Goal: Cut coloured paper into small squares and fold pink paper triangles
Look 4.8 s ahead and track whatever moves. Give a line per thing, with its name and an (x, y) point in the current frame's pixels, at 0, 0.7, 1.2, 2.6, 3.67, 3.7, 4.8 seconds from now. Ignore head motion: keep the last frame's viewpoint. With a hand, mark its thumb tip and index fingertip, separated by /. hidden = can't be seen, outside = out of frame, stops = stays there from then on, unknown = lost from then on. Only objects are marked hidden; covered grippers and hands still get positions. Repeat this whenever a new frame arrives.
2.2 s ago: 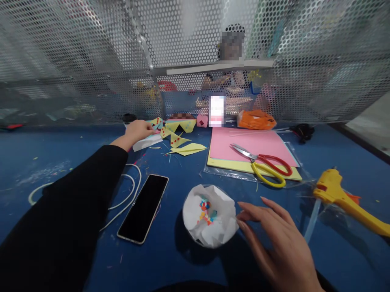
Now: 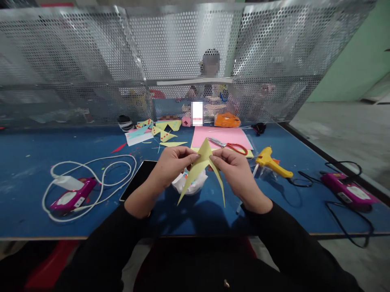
yellow paper piece with long pointed tails: (204, 157) (214, 158) (215, 158) (172, 150) (164, 155) (164, 155) (158, 148)
scissors with red and yellow handles: (228, 146) (228, 146) (228, 146) (228, 146) (227, 146) (228, 145) (201, 160)
left hand: (201, 157)/(199, 160) (205, 175)/(201, 177) (204, 185)/(198, 186) (182, 150)/(180, 153) (177, 148)/(174, 156) (176, 147)/(174, 155) (168, 146)/(163, 150)
right hand: (209, 156)/(208, 160) (220, 154)/(220, 157) (222, 153)/(222, 156) (215, 155)/(214, 155) (229, 145)/(231, 141) (230, 144)/(232, 141) (187, 169)/(197, 154)

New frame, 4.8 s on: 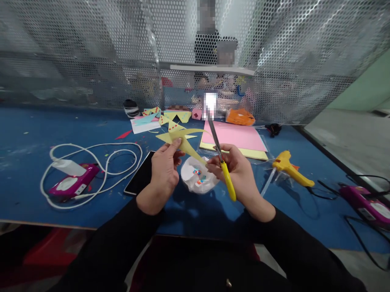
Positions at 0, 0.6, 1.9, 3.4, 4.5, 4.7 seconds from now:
yellow paper piece with long pointed tails: (181, 140) (184, 140) (156, 134) (168, 132) (198, 133) (200, 136)
scissors with red and yellow handles: (221, 157) (233, 148) (228, 151) (215, 149) (239, 149) (240, 149)
left hand: (183, 138)/(176, 142) (206, 151)/(202, 157) (180, 132)/(179, 133) (188, 131)/(189, 131) (220, 151)/(216, 157) (222, 154)/(218, 158)
right hand: (204, 167)/(215, 151) (214, 158)/(222, 144) (213, 159)/(218, 152) (203, 150)/(210, 161) (222, 155)/(222, 146) (221, 160)/(223, 148)

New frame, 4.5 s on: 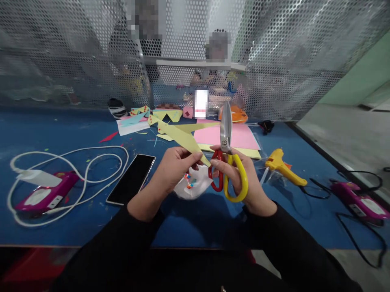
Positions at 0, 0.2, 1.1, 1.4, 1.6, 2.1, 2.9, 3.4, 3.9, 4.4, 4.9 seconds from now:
yellow paper piece with long pointed tails: (184, 136) (187, 139) (164, 142) (156, 164) (159, 157) (161, 147) (186, 154) (194, 161) (183, 158) (166, 157) (170, 157)
scissors with red and yellow handles: (227, 154) (228, 155) (231, 167) (224, 181) (212, 171) (227, 172) (234, 177) (231, 179) (230, 180) (216, 196) (216, 198)
white paper bowl of coloured beads: (193, 182) (193, 182) (193, 182) (188, 174) (183, 162) (179, 154) stops
left hand: (208, 156)/(204, 161) (210, 158)/(207, 163) (175, 150)/(173, 154) (179, 184)/(176, 190) (176, 167)/(174, 172) (176, 155)/(175, 158) (203, 171)/(203, 175) (207, 178)/(207, 182) (196, 170)/(194, 172) (183, 171)/(180, 170) (186, 174)/(182, 173)
right hand: (210, 160)/(212, 149) (210, 165)/(212, 151) (215, 171)/(219, 162) (208, 179)/(213, 174) (198, 167)/(204, 164) (212, 174)/(214, 163) (219, 180)/(218, 166) (213, 186)/(215, 166) (216, 186)/(215, 172) (205, 206)/(205, 184) (205, 205)/(206, 183)

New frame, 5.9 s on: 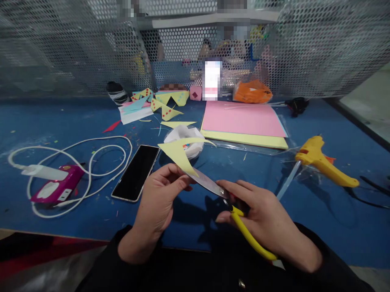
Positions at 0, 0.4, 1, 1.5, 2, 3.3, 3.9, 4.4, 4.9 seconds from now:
left hand: (195, 175)/(189, 174) (196, 175)/(190, 173) (196, 175)/(193, 174) (191, 171)/(192, 176) (189, 170)/(191, 173) (186, 169)/(189, 175) (184, 167)/(185, 171) (187, 170)/(187, 173) (186, 170)/(187, 174)
right hand: (215, 217)/(215, 184) (215, 214)/(214, 184) (216, 214)/(214, 190) (218, 219)/(217, 207) (220, 230)/(218, 209) (218, 226)/(213, 199) (219, 243)/(214, 202) (219, 247)/(213, 201) (218, 238)/(213, 199)

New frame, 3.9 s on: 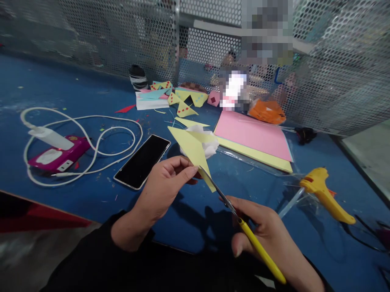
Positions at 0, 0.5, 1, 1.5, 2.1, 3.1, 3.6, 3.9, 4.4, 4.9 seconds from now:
yellow paper piece with long pointed tails: (193, 148) (195, 150) (195, 150) (195, 153) (194, 151) (197, 154) (197, 154) (198, 155) (200, 157) (201, 157)
right hand: (225, 249)/(218, 207) (225, 253)/(218, 206) (224, 243)/(217, 204) (225, 244)/(220, 211) (220, 247)/(220, 207) (219, 240)/(219, 209) (219, 235)/(221, 212) (218, 242)/(219, 206) (216, 246)/(220, 203) (218, 236)/(219, 206)

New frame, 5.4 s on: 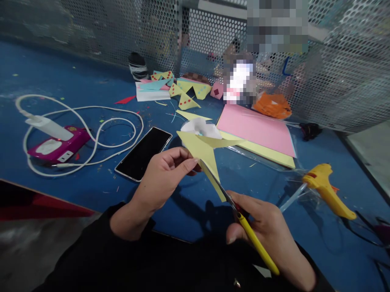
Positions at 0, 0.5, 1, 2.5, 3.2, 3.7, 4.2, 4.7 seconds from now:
yellow paper piece with long pointed tails: (202, 150) (205, 154) (207, 154) (209, 159) (210, 162) stops
right hand: (219, 226)/(221, 200) (216, 236)/(222, 196) (218, 227)/(221, 198) (217, 235)/(223, 195) (218, 228)/(221, 197) (219, 234)/(221, 197) (219, 229)/(223, 197) (220, 249)/(225, 192)

